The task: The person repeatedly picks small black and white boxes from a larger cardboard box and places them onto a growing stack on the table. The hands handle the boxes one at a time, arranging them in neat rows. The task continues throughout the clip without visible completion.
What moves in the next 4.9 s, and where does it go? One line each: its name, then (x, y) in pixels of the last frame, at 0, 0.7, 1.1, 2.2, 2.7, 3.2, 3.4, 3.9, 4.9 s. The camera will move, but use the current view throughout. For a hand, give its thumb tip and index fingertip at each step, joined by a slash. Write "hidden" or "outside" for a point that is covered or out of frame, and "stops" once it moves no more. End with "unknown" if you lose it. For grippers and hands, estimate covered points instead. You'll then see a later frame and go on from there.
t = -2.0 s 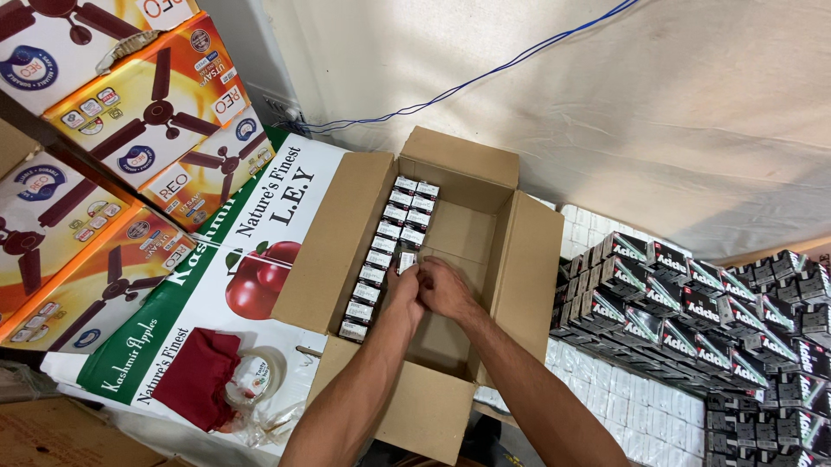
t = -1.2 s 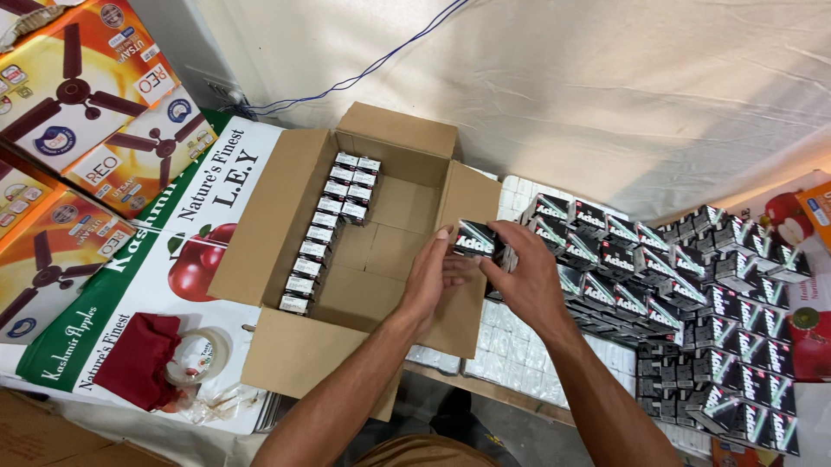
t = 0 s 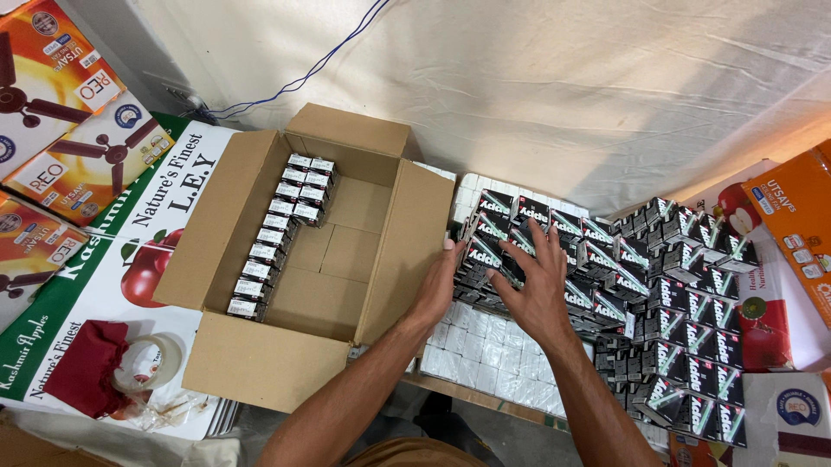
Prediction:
small black and white Acide box: (305, 213) (305, 213) (305, 213) (312, 206) (387, 259) (504, 300) (528, 281) (515, 272) (516, 268)
left hand: (446, 245)/(464, 243) (336, 242)/(339, 230) (296, 223)/(310, 233) (306, 211)/(310, 224) (367, 253)/(385, 262) (453, 294)/(462, 289) (462, 282)/(453, 261) (475, 277)/(466, 244) (427, 270)/(418, 243)
right hand: (489, 270)/(498, 242) (364, 254)/(360, 241) (318, 237)/(316, 223) (311, 224)/(314, 200) (389, 280)/(401, 247) (504, 322)/(519, 290) (530, 302)/(546, 273) (520, 286)/(533, 263) (479, 267)/(475, 249)

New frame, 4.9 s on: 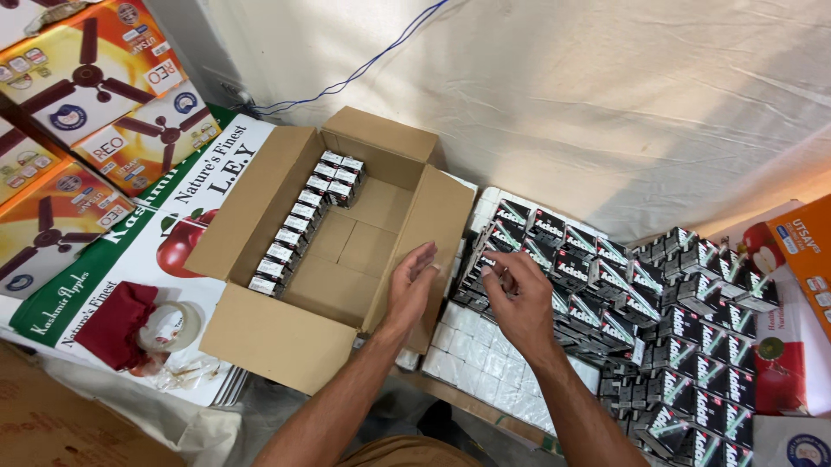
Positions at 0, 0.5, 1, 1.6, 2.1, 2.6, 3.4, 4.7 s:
small black and white Acide box: (339, 191) (339, 191) (339, 191) (336, 200) (362, 211) (439, 251) (569, 292) (566, 288)
left hand: (438, 269)/(433, 243) (348, 233)/(347, 220) (328, 199)/(338, 206) (331, 198)/(344, 210) (347, 205)/(358, 226) (422, 241)/(430, 263) (529, 299)/(499, 236) (470, 276)/(449, 236)
right hand: (488, 268)/(486, 251) (355, 236)/(354, 213) (343, 205)/(349, 191) (343, 220)/(344, 212) (366, 226)/(371, 192) (445, 270)/(455, 227) (575, 314)/(592, 279) (516, 289)/(518, 266)

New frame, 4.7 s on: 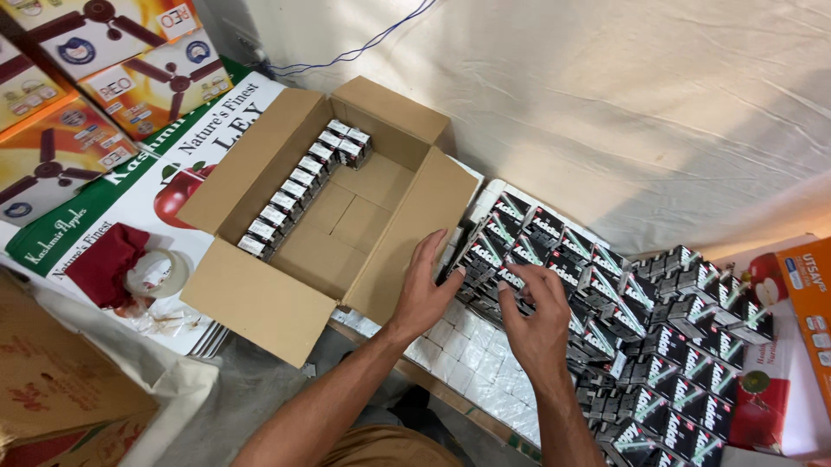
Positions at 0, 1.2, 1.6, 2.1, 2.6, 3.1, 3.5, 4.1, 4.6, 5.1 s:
small black and white Acide box: (349, 150) (350, 150) (349, 164) (355, 167) (446, 237) (565, 333) (598, 320) (601, 316) (591, 306) hidden
left hand: (459, 267)/(443, 225) (350, 161)/(356, 168) (357, 168)/(356, 171) (346, 172)/(351, 182) (427, 234)/(430, 243) (538, 334)/(547, 331) (558, 332)/(560, 323) (539, 316)/(542, 327) (422, 238)/(424, 247) (355, 179)/(356, 183)
right hand: (503, 287)/(508, 265) (355, 168)/(361, 148) (354, 182)/(356, 166) (356, 181)/(362, 156) (431, 255)/(456, 211) (558, 357)/(589, 324) (590, 334)/(613, 301) (598, 320)/(610, 299) (451, 244)/(448, 235) (366, 170)/(364, 164)

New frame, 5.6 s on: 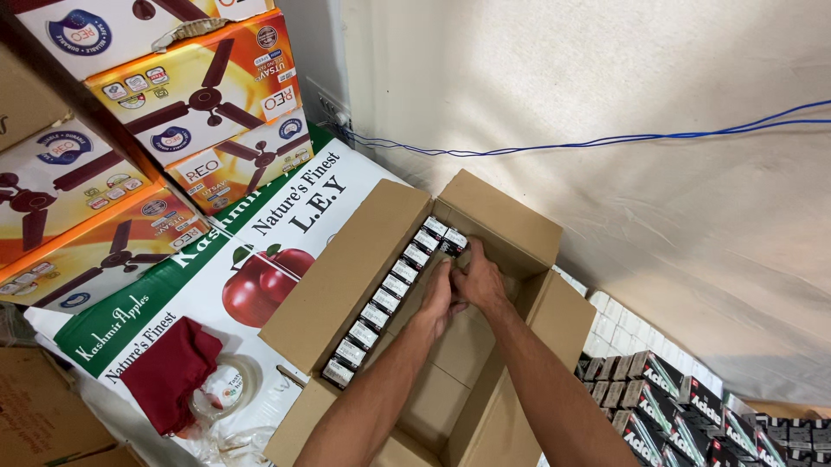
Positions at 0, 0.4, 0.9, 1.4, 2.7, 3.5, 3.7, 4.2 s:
small black and white Acide box: (454, 241) (448, 249) (462, 277) (551, 371) outside outside outside outside
left hand: (450, 253)/(450, 262) (468, 259)/(453, 265) (461, 284)/(461, 294) (532, 376)/(526, 385) outside outside outside outside
right hand: (453, 271)/(462, 243) (456, 280)/(455, 254) (467, 299)/(466, 267) (558, 403)/(571, 358) outside outside outside outside

